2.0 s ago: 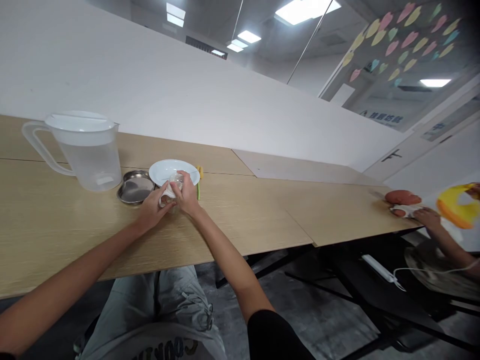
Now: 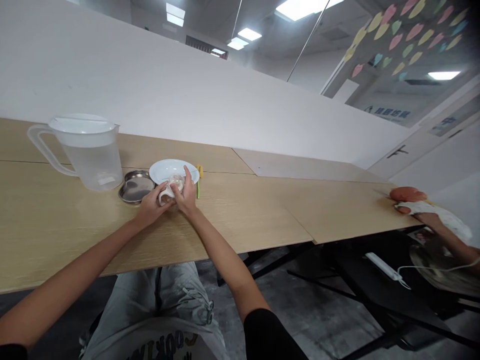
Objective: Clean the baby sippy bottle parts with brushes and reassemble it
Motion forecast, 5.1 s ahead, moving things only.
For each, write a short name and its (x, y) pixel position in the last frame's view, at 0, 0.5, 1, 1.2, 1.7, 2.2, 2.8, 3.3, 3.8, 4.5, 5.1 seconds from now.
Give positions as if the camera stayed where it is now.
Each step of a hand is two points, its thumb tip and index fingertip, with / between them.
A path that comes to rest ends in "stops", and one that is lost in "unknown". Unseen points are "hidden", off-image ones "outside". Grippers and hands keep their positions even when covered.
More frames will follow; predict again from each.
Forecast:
clear dome bottle cap: (175, 182) (175, 180) (174, 180) (174, 181) (176, 182) (175, 180) (187, 173) (209, 167) (195, 179) (189, 179) (188, 179)
right hand: (171, 184)/(181, 166) (196, 175)/(186, 175) (175, 185)/(176, 179) (167, 187)/(177, 177) (168, 188)/(181, 175) (166, 187)/(179, 173) (180, 179)/(191, 163) (202, 170)/(217, 160) (191, 178)/(196, 164) (191, 179)/(186, 174) (190, 177)/(185, 176)

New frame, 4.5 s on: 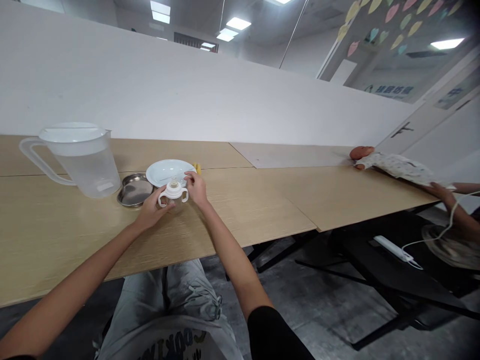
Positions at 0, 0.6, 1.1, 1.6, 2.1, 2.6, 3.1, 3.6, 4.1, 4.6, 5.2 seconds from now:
white screw collar ring: (174, 189) (174, 189) (172, 189) (175, 187) (171, 187) (174, 186) (176, 182) (178, 176) (189, 164) (198, 162) (191, 172)
translucent silicone nipple: (174, 183) (174, 183) (173, 183) (174, 182) (171, 181) (173, 180) (176, 176) (178, 172) (195, 162) (204, 162) (192, 171)
right hand: (189, 179)/(183, 174) (187, 177)/(182, 176) (175, 182)/(174, 181) (164, 191)/(170, 183) (175, 186)/(177, 164) (165, 192)/(170, 175) (178, 183)/(175, 170) (178, 179)/(181, 166) (191, 169)/(195, 158) (198, 167)/(204, 159) (186, 176)/(191, 168)

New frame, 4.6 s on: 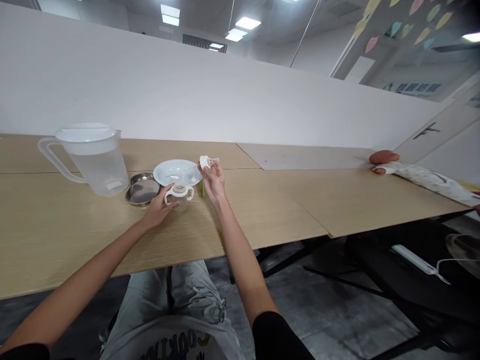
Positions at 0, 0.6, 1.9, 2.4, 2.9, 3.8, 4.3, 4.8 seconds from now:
white screw collar ring: (205, 162) (198, 172) (199, 173) (192, 178) (194, 177) (197, 173) (206, 175) (206, 172)
translucent silicone nipple: (211, 162) (199, 171) (202, 174) (195, 177) hidden hidden hidden hidden
right hand: (205, 167)/(211, 159) (193, 176)/(198, 168) (200, 169)/(202, 172) (190, 175)/(192, 175) unknown

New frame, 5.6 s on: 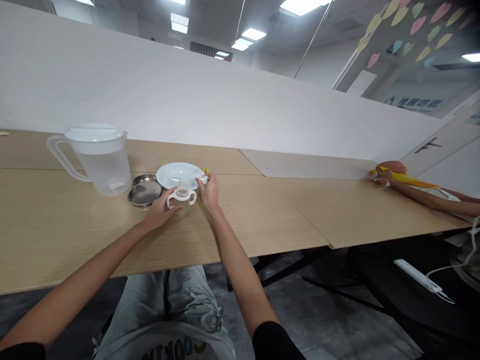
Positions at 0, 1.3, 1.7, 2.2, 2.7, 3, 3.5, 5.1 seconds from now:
clear plastic water pitcher: (103, 160) (103, 160) (103, 160) (102, 161) (114, 148) (127, 145) (144, 149) (107, 152)
yellow sponge brush with green handle: (206, 172) (206, 172) (214, 180) (218, 178) (218, 177) stops
white screw collar ring: (203, 180) (193, 182) stops
left hand: (182, 206)/(178, 188) (155, 189)/(151, 179) (131, 182)/(122, 172) (73, 158)/(66, 145) (92, 129)/(87, 133) (114, 122)/(107, 122) (152, 120)/(149, 121) (79, 131)/(80, 142)
right hand: (197, 178)/(203, 174) (211, 174)/(208, 175) (204, 190)/(204, 191) stops

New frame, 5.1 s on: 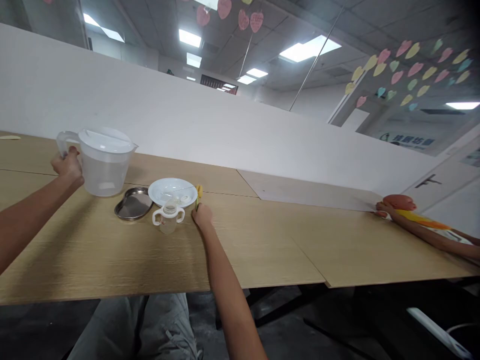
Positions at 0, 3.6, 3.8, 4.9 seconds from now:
clear plastic water pitcher: (104, 162) (98, 170) stops
left hand: (81, 141)/(81, 150) (78, 144)/(43, 125) (161, 173)/(163, 174) (176, 199)/(176, 199)

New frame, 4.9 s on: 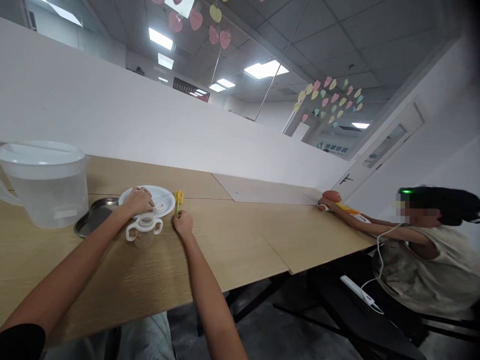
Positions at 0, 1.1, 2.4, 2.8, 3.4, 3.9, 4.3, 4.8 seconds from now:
yellow sponge brush with green handle: (179, 203) (188, 200) (183, 194) (181, 193) (181, 193) (181, 193) (176, 183) (176, 182)
translucent silicone nipple: hidden hidden hidden hidden hidden (153, 202) (157, 176) (156, 170)
left hand: (152, 209)/(152, 209) (156, 196)/(151, 201) (152, 203)/(151, 204) (154, 205)/(154, 206) (143, 212)/(146, 214) (156, 195)/(156, 204) (156, 179)/(155, 179) (154, 173)/(154, 170)
right hand: (176, 216)/(176, 216) (181, 211)/(180, 211) (184, 209)/(182, 208) (183, 209)/(180, 208) (183, 208)/(180, 208) (183, 209)/(180, 209) (181, 203)/(176, 202) (181, 202)/(175, 205)

